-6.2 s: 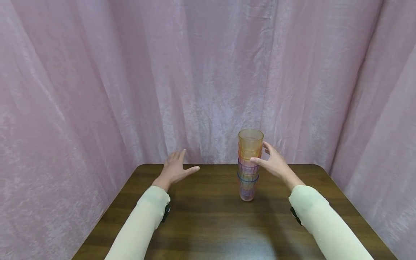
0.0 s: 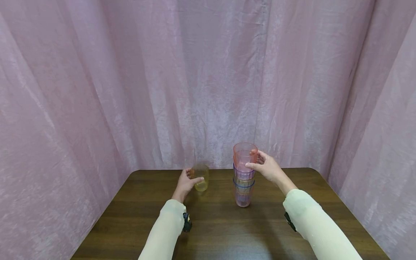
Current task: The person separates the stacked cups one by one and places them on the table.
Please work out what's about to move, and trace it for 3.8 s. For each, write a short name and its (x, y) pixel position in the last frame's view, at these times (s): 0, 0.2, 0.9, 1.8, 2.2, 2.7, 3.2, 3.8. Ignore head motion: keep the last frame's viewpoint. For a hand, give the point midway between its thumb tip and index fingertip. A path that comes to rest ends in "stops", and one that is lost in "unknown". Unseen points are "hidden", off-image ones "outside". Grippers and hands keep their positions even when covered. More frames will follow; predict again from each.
yellow translucent cup: (200, 178) (201, 181) (203, 185) (203, 186) (203, 186) (203, 186) (203, 186) hidden
left hand: (196, 173) (196, 175) (197, 180) (193, 161) (199, 150) (215, 143) (225, 143) (233, 146)

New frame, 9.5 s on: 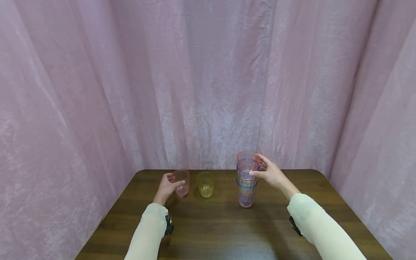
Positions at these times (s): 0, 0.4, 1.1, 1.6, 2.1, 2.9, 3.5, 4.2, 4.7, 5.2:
pink translucent cup: (248, 166) (248, 166) (248, 166) (248, 166) (248, 166) (248, 166) (248, 166) (248, 165) (248, 163) (247, 150)
left hand: (177, 177) (177, 181) (174, 172) (181, 155) (197, 145) (224, 146) (240, 155) (245, 159) (245, 155) (239, 141)

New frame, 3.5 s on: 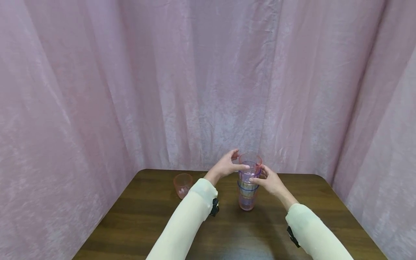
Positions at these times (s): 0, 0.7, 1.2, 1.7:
pink translucent cup: (250, 167) (250, 167) (250, 165) (249, 153)
left hand: (241, 157) (247, 161) (246, 158) (241, 143)

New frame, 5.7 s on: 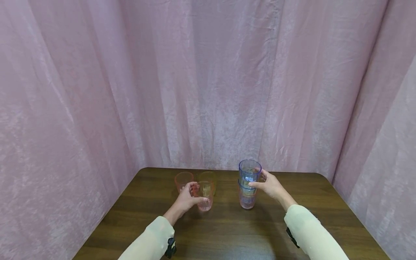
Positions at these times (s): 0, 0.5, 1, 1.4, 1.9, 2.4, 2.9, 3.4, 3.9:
left hand: (200, 191) (201, 195) (197, 185) (202, 172) (222, 163) (234, 163) (242, 164) (245, 167) (245, 168)

